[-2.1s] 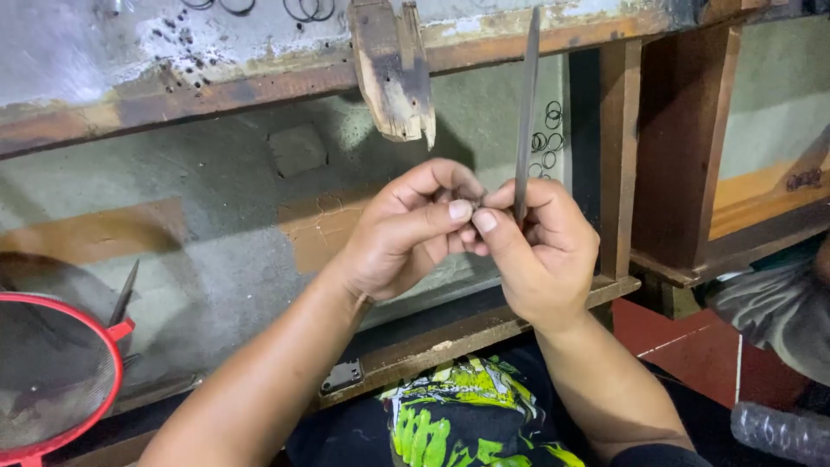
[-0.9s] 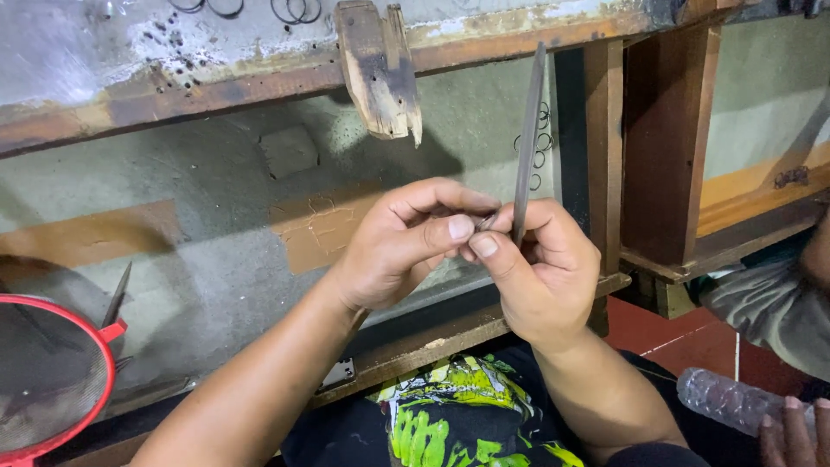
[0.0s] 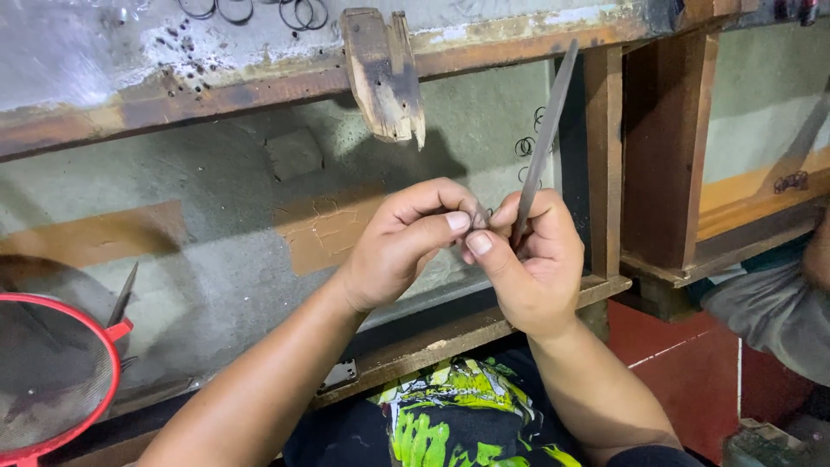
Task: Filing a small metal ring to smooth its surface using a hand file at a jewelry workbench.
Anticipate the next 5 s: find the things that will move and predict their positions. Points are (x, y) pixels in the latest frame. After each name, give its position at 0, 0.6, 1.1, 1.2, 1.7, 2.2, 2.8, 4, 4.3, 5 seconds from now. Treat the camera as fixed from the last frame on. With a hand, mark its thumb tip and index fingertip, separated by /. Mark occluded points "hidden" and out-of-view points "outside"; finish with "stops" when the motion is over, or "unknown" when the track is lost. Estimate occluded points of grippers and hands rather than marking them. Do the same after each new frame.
metal hand file: (539, 156) (541, 167) (476, 170) (451, 162) (431, 116) (432, 111) (432, 90) (388, 121) (387, 124) (405, 123)
small metal ring: (479, 218) (481, 231) (453, 191) (446, 181) (422, 151) (422, 150) (417, 148) stops
left hand: (467, 219)/(484, 219) (474, 228)/(482, 239) (448, 192)/(457, 174) (431, 181)/(437, 163) (404, 161)/(409, 150) (408, 150)/(416, 150) (407, 148)/(415, 143) (405, 147)/(416, 134) (405, 143)/(418, 131) (404, 143)/(413, 129)
right hand: (475, 230)/(494, 221) (501, 230)/(506, 220) (472, 198)/(476, 198) (455, 194)/(459, 189) (428, 154)/(428, 154) (422, 149)/(422, 144) (418, 146)/(415, 146) (443, 133)/(431, 141) (442, 132)/(430, 140) (459, 144)/(450, 142)

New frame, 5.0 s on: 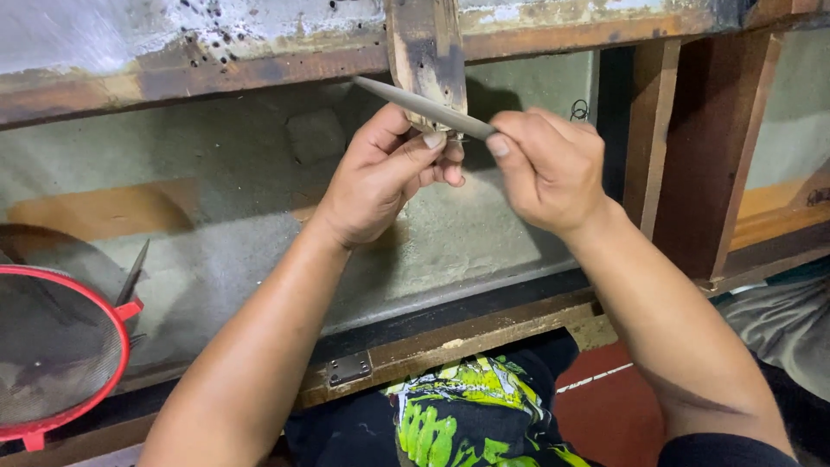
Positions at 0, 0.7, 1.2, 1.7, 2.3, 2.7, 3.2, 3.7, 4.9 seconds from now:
metal hand file: (441, 114) (477, 133) (479, 135) (459, 129) (491, 113) (481, 95) (505, 129) (481, 108) (460, 90)
small metal ring: (454, 137) (451, 136) (452, 137) (450, 140) (457, 140) (457, 163) (481, 185) (461, 164) (456, 146)
left hand: (439, 136)/(449, 121) (438, 136)/(450, 119) (435, 136)/(445, 123) (436, 140)/(445, 127) (438, 144)/(452, 126) (443, 170)/(451, 162) (475, 193)/(478, 182) (456, 177)/(444, 157) (452, 149)/(447, 134)
right hand: (498, 141)/(487, 137) (523, 149)/(510, 150) (523, 151)/(513, 149) (506, 154)/(498, 148) (528, 154)/(520, 146) (477, 162)/(466, 143) (491, 187)/(486, 175) (474, 172)/(464, 171) (475, 142)/(476, 142)

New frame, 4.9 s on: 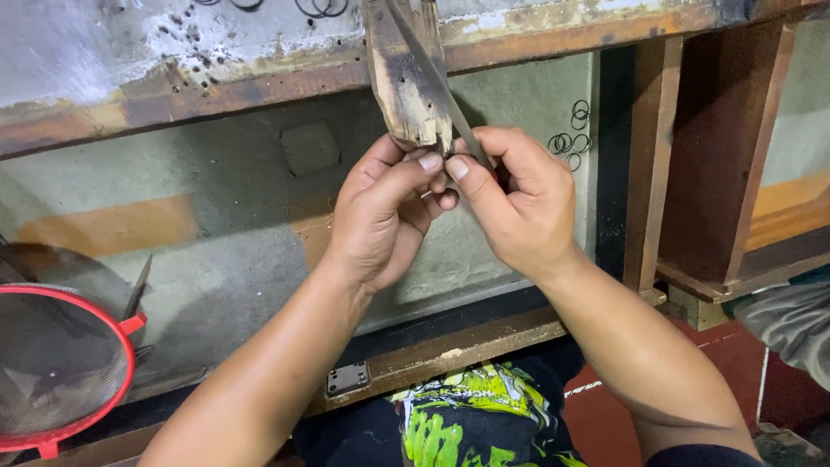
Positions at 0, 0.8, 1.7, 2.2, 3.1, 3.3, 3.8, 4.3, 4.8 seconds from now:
metal hand file: (445, 99) (499, 137) (473, 195) (475, 196) (466, 166) (475, 185) (458, 141) (492, 130) (480, 198)
left hand: (439, 159)/(435, 143) (445, 157)/(439, 140) (440, 167)/(435, 147) (442, 159)/(436, 133) (438, 160)/(425, 161) (441, 160)/(427, 164) (442, 160)/(433, 146) (440, 158)/(433, 147) (436, 162)/(429, 155)
right hand: (463, 151)/(464, 151) (517, 213)/(512, 162) (497, 249)/(489, 210) (496, 254)/(490, 215) (486, 235)/(486, 193) (489, 245)/(491, 206) (481, 219)/(481, 174) (505, 215)/(513, 167) (496, 261)/(499, 220)

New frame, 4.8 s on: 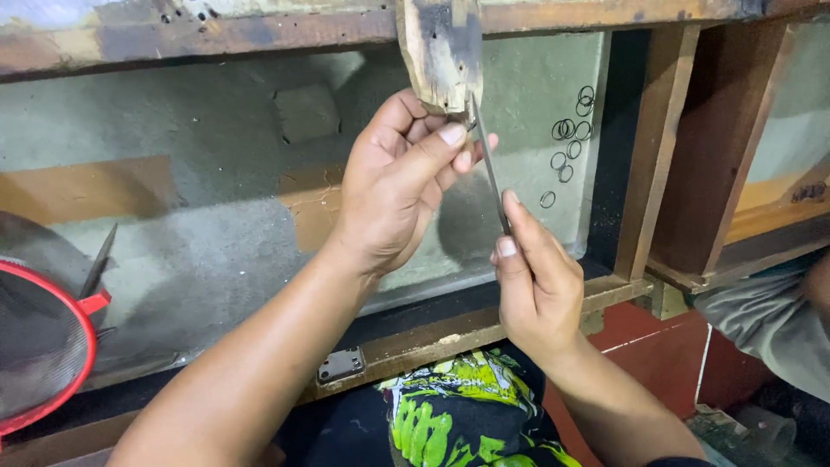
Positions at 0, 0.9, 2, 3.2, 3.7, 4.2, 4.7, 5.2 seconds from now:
metal hand file: (493, 179) (497, 161) (478, 108) (473, 104) (477, 114) (565, 190) (579, 186) (609, 181)
small metal ring: (468, 125) (470, 124) (471, 129) (469, 127) (469, 128) (474, 139) (525, 240) (549, 246)
left hand: (461, 134)/(454, 127) (462, 128)/(449, 124) (460, 131)/(455, 112) (459, 131)/(452, 114) (461, 131)/(447, 126) (469, 149)/(465, 143) (523, 249)/(532, 212) (544, 267)/(536, 253)
right hand: (505, 246)/(511, 203) (509, 225)/(515, 183) (500, 179)/(499, 135) (490, 166)/(491, 119) (496, 177)/(497, 131) (560, 243)/(580, 197) (537, 259)/(537, 246) (554, 263)/(556, 260)

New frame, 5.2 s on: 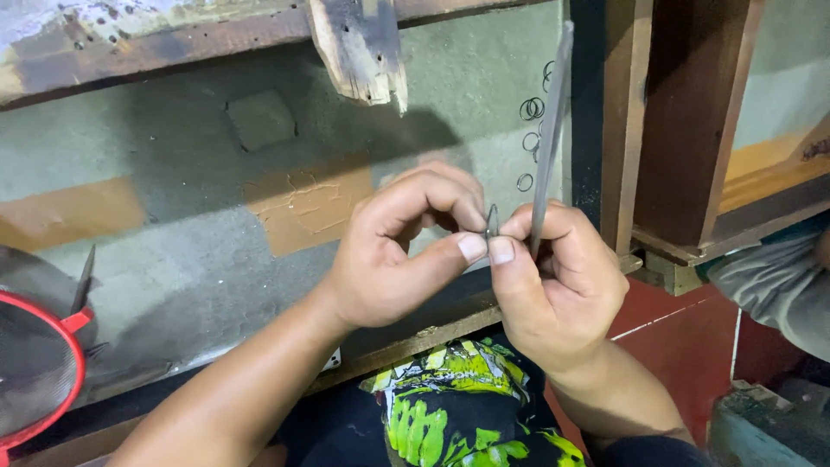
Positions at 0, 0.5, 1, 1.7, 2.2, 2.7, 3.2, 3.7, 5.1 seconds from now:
metal hand file: (549, 149) (549, 156) (598, 166) (544, 174) (520, 186) (513, 181) (450, 150) (461, 152) (427, 97)
small metal ring: (492, 222) (498, 224) (496, 226) (487, 225) (468, 224) (460, 214) (398, 125) (400, 115) (398, 114)
left hand: (482, 242)/(474, 229) (476, 233)/(481, 229) (468, 221)/(478, 228) (467, 226)/(483, 214) (464, 214)/(481, 213) (469, 211)/(482, 216) (394, 140)/(412, 144) (395, 115)/(413, 137) (390, 112)/(390, 136)
right hand: (502, 239)/(506, 236) (497, 243)/(504, 240) (506, 248)/(532, 231) (494, 245)/(506, 242) (470, 245)/(496, 230) (470, 240)/(489, 231) (469, 220)/(477, 180) (486, 218)/(488, 177) (475, 178)/(467, 143)

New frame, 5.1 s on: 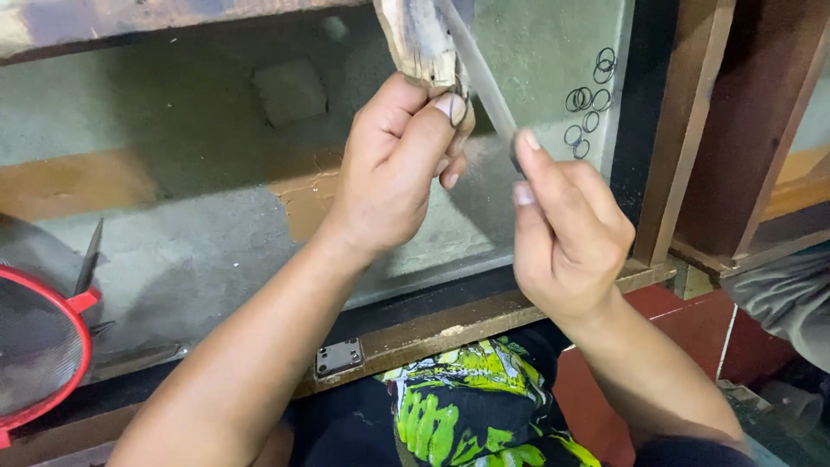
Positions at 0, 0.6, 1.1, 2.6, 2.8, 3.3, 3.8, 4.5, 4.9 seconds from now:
metal hand file: (488, 88) (478, 85) (479, 88) (484, 61) (481, 60) (495, 69) (496, 111) (503, 140) (495, 113)
small metal ring: (459, 108) (463, 106) (464, 108) (457, 123) (451, 125) (465, 124) (460, 105) (462, 98) (463, 98)
left hand: (450, 105)/(446, 132) (454, 102)/(452, 131) (450, 105)/(456, 121) (453, 147)/(443, 166) (455, 143)/(441, 165) (467, 143)/(461, 156) (458, 128)/(442, 150) (462, 115)/(438, 148) (457, 118)/(438, 152)
right hand: (528, 181)/(530, 145) (519, 176)/(519, 138) (520, 174)/(519, 140) (480, 119)/(477, 126) (481, 121)/(473, 124) (510, 153)/(492, 120) (523, 197)/(531, 148) (529, 216)/(535, 179) (528, 202)/(536, 164)

